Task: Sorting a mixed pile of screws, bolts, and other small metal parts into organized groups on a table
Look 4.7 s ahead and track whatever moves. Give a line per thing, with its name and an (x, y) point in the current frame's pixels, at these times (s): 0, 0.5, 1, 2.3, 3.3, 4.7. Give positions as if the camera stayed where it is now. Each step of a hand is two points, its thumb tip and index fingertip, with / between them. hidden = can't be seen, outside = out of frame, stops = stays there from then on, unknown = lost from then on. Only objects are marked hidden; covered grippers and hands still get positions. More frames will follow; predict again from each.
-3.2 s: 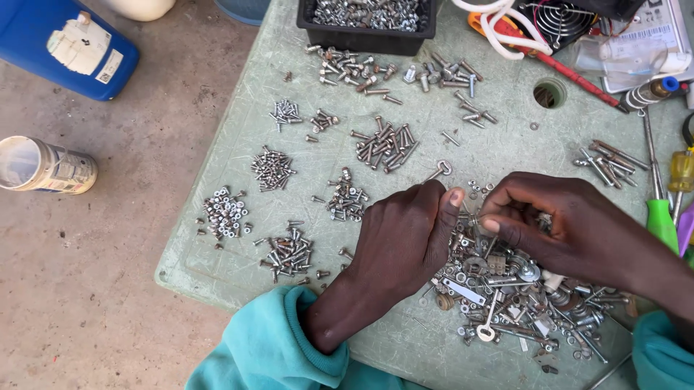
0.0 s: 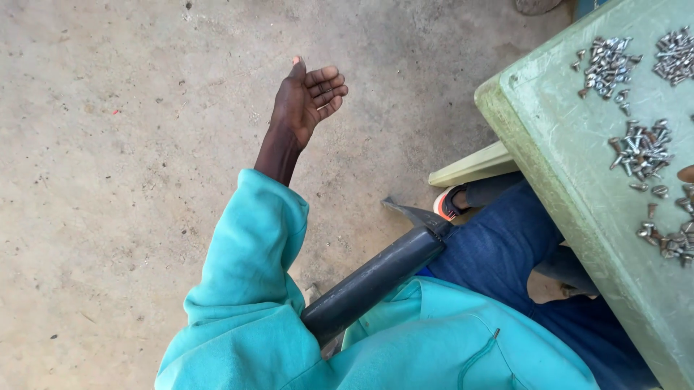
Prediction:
left hand: (295, 58)/(336, 73) (323, 55)/(359, 78) (372, 32)/(407, 67) outside outside outside

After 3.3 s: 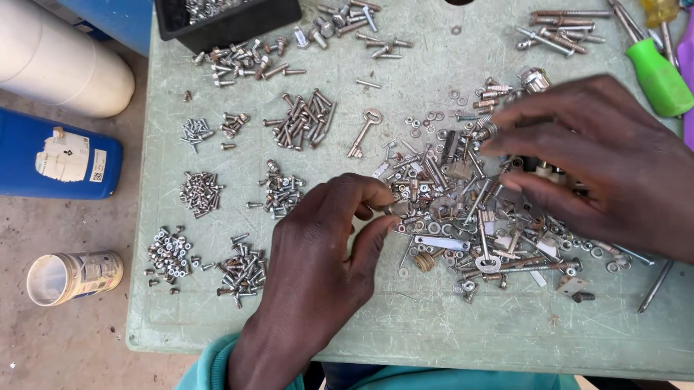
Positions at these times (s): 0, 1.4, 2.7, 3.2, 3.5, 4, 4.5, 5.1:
pile of mixed metal hardware: (488, 200) (494, 211) (519, 198) stops
long thin bolt: hidden hidden hidden (513, 100) (487, 102) (442, 145) (440, 162) (532, 35)
thin silver screw: hidden hidden (408, 154) (411, 137) (400, 134) (421, 153) (425, 175) (422, 137)
left hand: (389, 220)/(386, 204) (387, 166)/(399, 156) (415, 134)/(427, 101) (416, 122)/(421, 111) (406, 126)/(418, 102) (424, 151)/(416, 138) (442, 176)/(421, 168) (455, 172)/(442, 172)
right hand: (504, 185)/(484, 144) (499, 161)/(466, 168) (494, 110)/(454, 59) (504, 114)/(462, 117) (493, 106)/(460, 98) (451, 156)/(438, 129) (457, 159)/(438, 140) (536, 19)/(502, 19)

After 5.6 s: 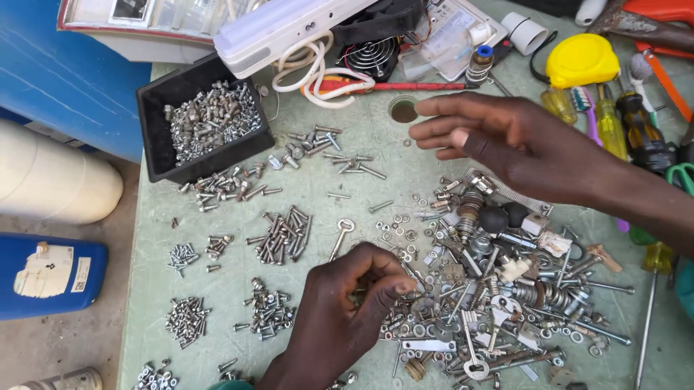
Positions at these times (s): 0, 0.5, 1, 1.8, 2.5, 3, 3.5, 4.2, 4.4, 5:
small metal cylinder: hidden hidden hidden hidden hidden (396, 172) (343, 202) stops
left hand: (409, 277)/(404, 284) (374, 260)/(378, 258) (381, 267)/(383, 265) (372, 269)/(374, 271) (320, 241)/(325, 215) (316, 278)/(319, 209) (306, 273)/(313, 211) (310, 255)/(319, 214) (309, 266)/(321, 216) (319, 265)/(320, 219)
right hand: (450, 138)/(414, 112) (428, 211)/(379, 199) (445, 175)/(423, 176) (440, 151)/(370, 149) (425, 236)/(399, 262) (382, 189)/(377, 185) (414, 263)/(364, 267) (372, 279)/(374, 279) (385, 283)/(367, 277) (411, 273)/(361, 288)

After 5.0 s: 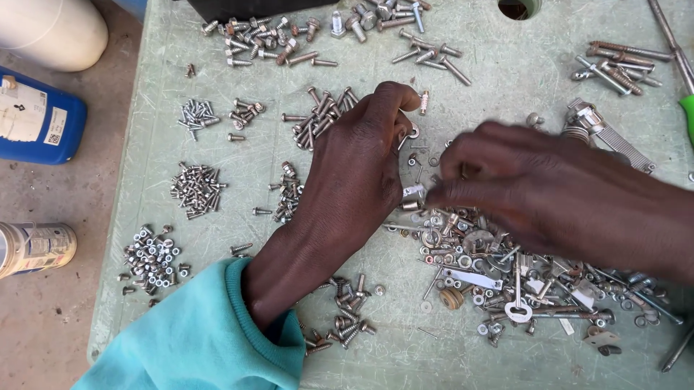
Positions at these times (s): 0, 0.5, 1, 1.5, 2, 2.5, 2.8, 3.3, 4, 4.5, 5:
left hand: (386, 167)/(413, 108) (394, 144)/(418, 119) (401, 141)/(415, 126) (382, 124)/(399, 103) (403, 141)/(417, 119) (406, 139)/(419, 120) (423, 145)/(433, 132) (468, 173)/(471, 171) stops
right hand: (492, 203)/(430, 205) (515, 180)/(464, 198) (524, 207)/(422, 205) (512, 198)/(413, 194) (542, 197)/(443, 208) (546, 217)/(472, 250) (568, 193)/(477, 209) (606, 200)/(500, 220) (643, 166)/(533, 179) (599, 183)/(543, 193) (556, 141)/(555, 133)

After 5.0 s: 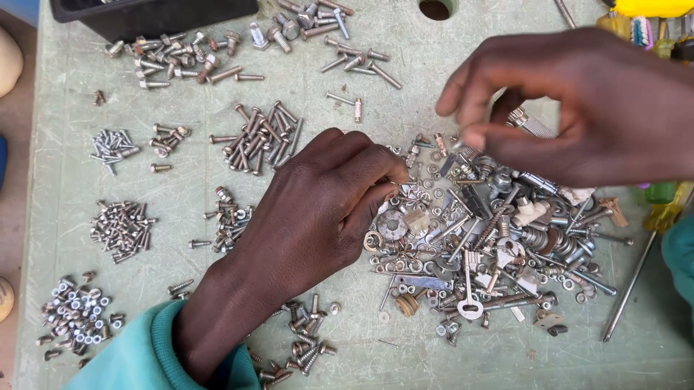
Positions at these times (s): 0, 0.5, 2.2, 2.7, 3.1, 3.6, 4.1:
left hand: (394, 185)/(397, 185) (385, 176)/(392, 180) (332, 138)/(321, 134) (319, 102)/(313, 110) unknown
right hand: (475, 141)/(472, 133) (454, 174)/(438, 172) unknown

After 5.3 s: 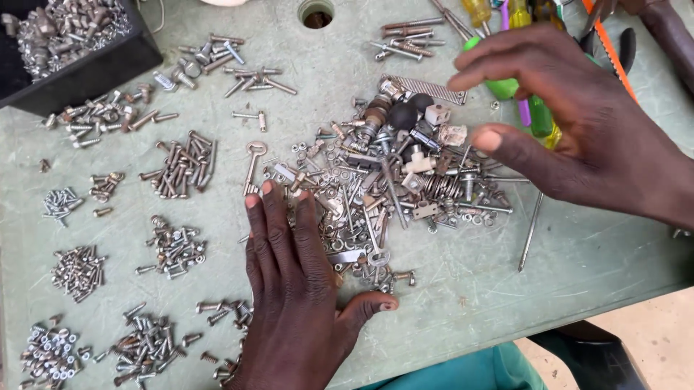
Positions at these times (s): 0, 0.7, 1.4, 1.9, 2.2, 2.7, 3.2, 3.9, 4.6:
pile of mixed metal hardware: (385, 173) (391, 159) (413, 144) (418, 132) (412, 126) (375, 143) (357, 181) stops
flat metal strip with two holes: (347, 256) hidden hidden hidden (384, 189) (326, 204) (324, 216) stops
left hand: (404, 300)/(306, 196) (414, 213)/(346, 142) (416, 171)/(356, 119) (409, 149)/(370, 98) (399, 209)/(363, 148) (399, 270)/(307, 217) (284, 335)/(262, 252) outside outside/(126, 388)
right hand: (478, 143)/(452, 91) (464, 206)/(433, 163) (490, 154)/(470, 146) (475, 159)/(467, 155) (479, 154)/(470, 147) (516, 132)/(507, 126) (466, 180)/(446, 168) (317, 222)/(323, 214) (231, 196)/(237, 192)

